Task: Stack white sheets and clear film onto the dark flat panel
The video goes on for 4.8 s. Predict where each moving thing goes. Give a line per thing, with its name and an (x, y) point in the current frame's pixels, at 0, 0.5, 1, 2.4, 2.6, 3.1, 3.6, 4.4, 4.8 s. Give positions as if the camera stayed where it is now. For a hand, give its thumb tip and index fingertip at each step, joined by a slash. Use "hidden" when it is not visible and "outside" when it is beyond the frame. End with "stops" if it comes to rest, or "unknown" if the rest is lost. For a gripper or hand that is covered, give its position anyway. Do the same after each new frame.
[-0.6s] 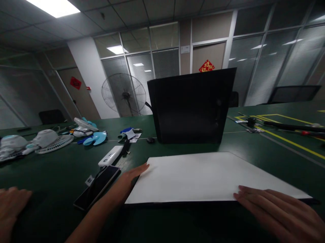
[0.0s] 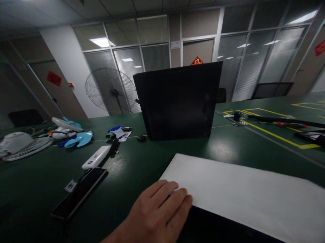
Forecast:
dark flat panel: (244, 206) (271, 191) (283, 184) (186, 185) (197, 183) stops
glossy clear film: (244, 192) (277, 184) (301, 169) hidden (208, 178) (194, 180) (194, 180) hidden hidden
translucent white sheet: hidden hidden hidden (272, 153) (272, 153) (272, 153) (292, 159) (213, 187) (197, 181)
opaque white sheet: (244, 192) (279, 184) (303, 166) (272, 151) stops
left hand: (189, 206)/(194, 202) (216, 164)/(216, 161) (237, 156)/(243, 152) (157, 222)/(158, 180) (157, 216)/(147, 174) (151, 199)/(151, 178) (147, 196)/(149, 179) (142, 188)/(144, 172) (146, 192)/(148, 176)

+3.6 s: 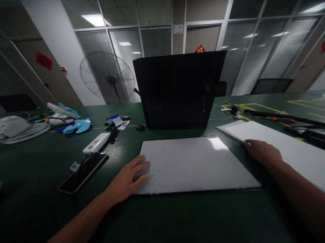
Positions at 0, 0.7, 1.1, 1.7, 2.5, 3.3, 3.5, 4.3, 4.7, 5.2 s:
translucent white sheet: (277, 148) (205, 168) (191, 164) (191, 162) (191, 162) hidden hidden hidden hidden hidden
opaque white sheet: (282, 147) (282, 147) (282, 147) (273, 143) (212, 168) (192, 165) stops
translucent white sheet: hidden hidden hidden hidden (270, 146) (281, 150) (269, 153) (198, 167) (196, 166) (191, 165)
left hand: (146, 175)/(148, 162) (142, 168)/(143, 155) (145, 172)/(146, 160) (144, 172)/(146, 160) (144, 169)/(144, 156) (145, 174)/(147, 159) (146, 175)/(146, 159) (139, 167)/(144, 156) (146, 173)/(145, 159) (145, 174)/(145, 160)
right hand: (244, 143)/(247, 145) (184, 198)/(179, 180) (202, 166)/(195, 153) (251, 144)/(252, 147) (191, 186)/(185, 179) (244, 144)/(254, 142) unknown

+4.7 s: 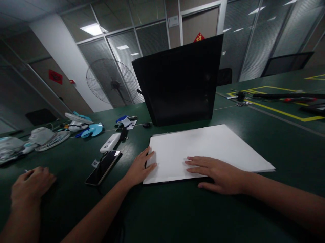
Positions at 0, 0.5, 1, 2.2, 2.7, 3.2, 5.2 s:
dark flat panel: (197, 155) (197, 155) (197, 155) (194, 151) (239, 144) (285, 137) (176, 160)
opaque white sheet: (198, 153) (198, 153) (198, 153) (191, 147) (235, 135) (275, 124) (263, 124)
translucent white sheet: (201, 152) (197, 152) (197, 152) (191, 147) (234, 135) (275, 123) hidden
left hand: (156, 163)/(154, 152) (155, 165)/(154, 153) (154, 163)/(155, 154) (149, 162)/(154, 149) stops
right hand: (203, 189)/(187, 171) (203, 183)/(190, 165) (201, 180)/(193, 175) (207, 170)/(199, 166) unknown

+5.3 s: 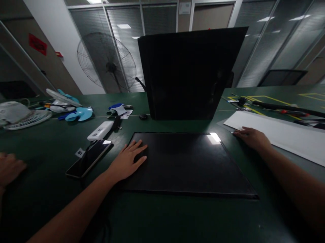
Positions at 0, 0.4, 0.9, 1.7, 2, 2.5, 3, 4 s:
glossy clear film: (269, 142) (280, 146) (292, 159) (191, 161) (185, 159) (185, 159) hidden hidden
translucent white sheet: hidden hidden hidden hidden (289, 139) (285, 141) (194, 157) (188, 159)
opaque white sheet: (280, 133) (280, 133) (280, 133) (280, 133) (280, 133) (280, 133) (280, 133) (303, 142)
right hand: (235, 133)/(238, 133) (236, 133)/(236, 133) (242, 127)/(238, 129) (210, 141)/(205, 131) (250, 134)/(254, 129) (253, 133)/(253, 136) (172, 200)/(169, 175) (253, 133)/(258, 127)

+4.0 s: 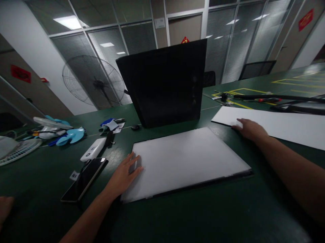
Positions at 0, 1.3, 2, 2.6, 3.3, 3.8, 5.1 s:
opaque white sheet: (272, 126) (179, 157) (176, 160) (176, 160) (176, 160) (176, 160) (177, 155)
translucent white sheet: hidden (264, 126) (275, 128) (215, 150) (176, 160) (176, 160) (178, 154)
right hand: (233, 125)/(237, 119) (170, 198)/(162, 183) (230, 127)/(234, 126) (183, 164)/(185, 164) (182, 197)/(169, 169) (193, 144)/(198, 137) (211, 124)/(208, 123)

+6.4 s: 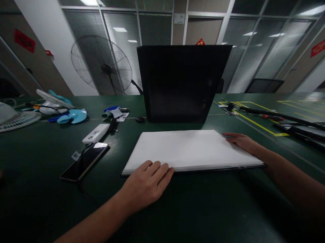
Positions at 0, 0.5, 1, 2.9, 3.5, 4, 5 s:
dark flat panel: (190, 154) (228, 179) (246, 174) (182, 153) stops
translucent white sheet: hidden hidden hidden (225, 153) (178, 151) (179, 150) (179, 153)
opaque white sheet: (188, 149) (230, 165) (264, 156) (257, 136) (257, 136) (270, 144) hidden
translucent white sheet: (188, 149) (230, 166) (264, 157) (257, 136) stops
left hand: (168, 185)/(173, 171) (179, 170)/(183, 168) (215, 150)/(219, 149) (154, 168)/(154, 152) (143, 158)/(141, 148) (143, 157)/(141, 146) (143, 163)/(142, 146)

